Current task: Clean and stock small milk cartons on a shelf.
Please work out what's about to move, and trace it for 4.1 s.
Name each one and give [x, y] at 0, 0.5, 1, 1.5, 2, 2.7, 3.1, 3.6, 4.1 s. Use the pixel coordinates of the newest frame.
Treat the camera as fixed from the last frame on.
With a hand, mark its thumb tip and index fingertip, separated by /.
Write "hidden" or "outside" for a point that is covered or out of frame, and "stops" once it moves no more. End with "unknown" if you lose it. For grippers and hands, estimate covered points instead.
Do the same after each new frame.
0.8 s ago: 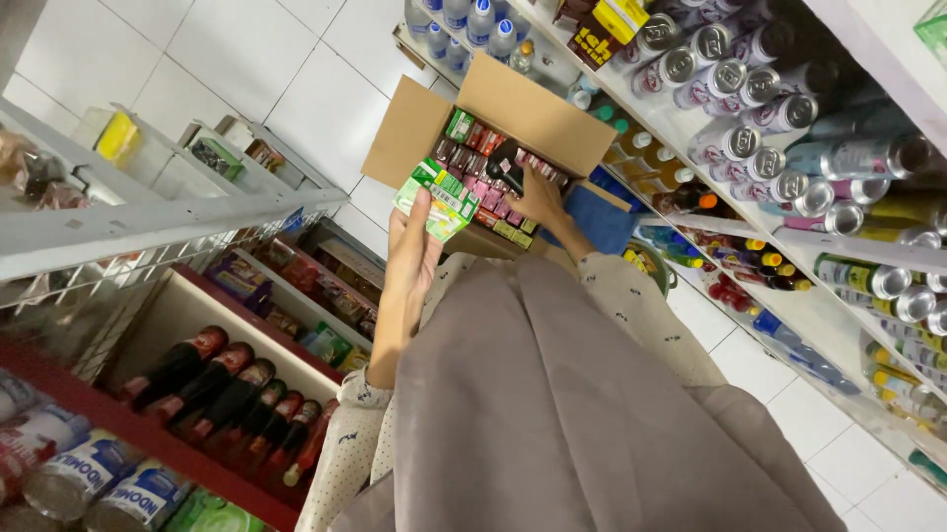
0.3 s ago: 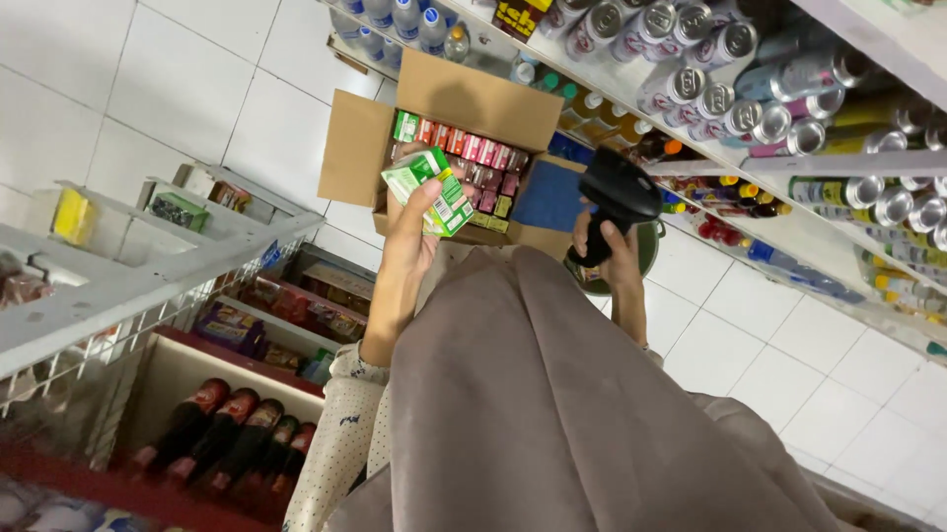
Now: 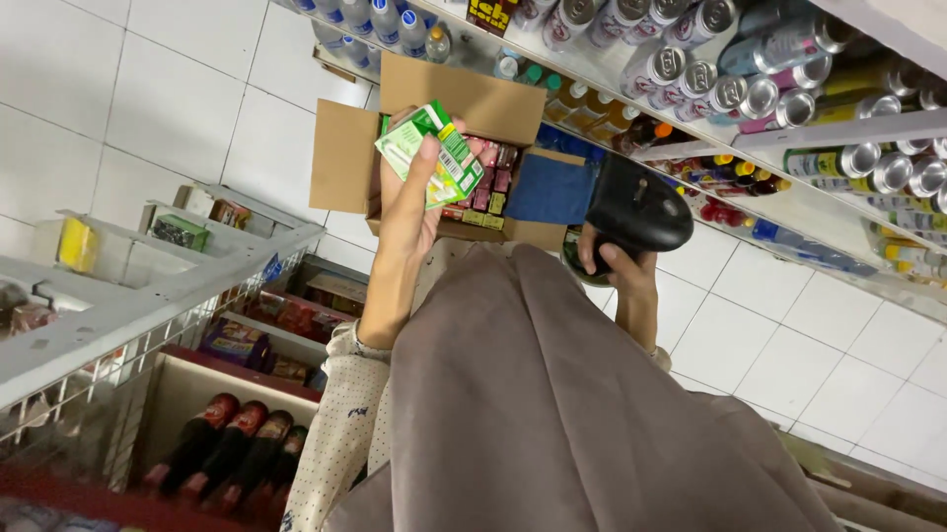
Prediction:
small green Milo milk carton: [431, 154] [417, 167] [456, 184] [461, 189] [459, 192] [316, 219] [314, 283] [372, 211] [561, 119]
black handheld barcode scanner: [633, 211] [629, 227] [600, 236] [561, 272] [560, 273] [459, 160] [435, 162] [444, 164] hidden
left hand: [430, 140]/[428, 110] [401, 156]/[439, 126] [432, 130]/[461, 124] [455, 132]/[481, 142] [453, 135]/[480, 144] [292, 203]/[316, 183] [281, 276]/[301, 258] [379, 208]/[383, 182] [571, 148]/[606, 72]
right hand: [607, 248]/[597, 212] [610, 264]/[590, 228] [588, 275]/[588, 240] [581, 302]/[570, 237] [567, 275]/[564, 217] [469, 186]/[473, 156] [460, 174]/[445, 145] [458, 175]/[462, 135] [551, 163]/[574, 105]

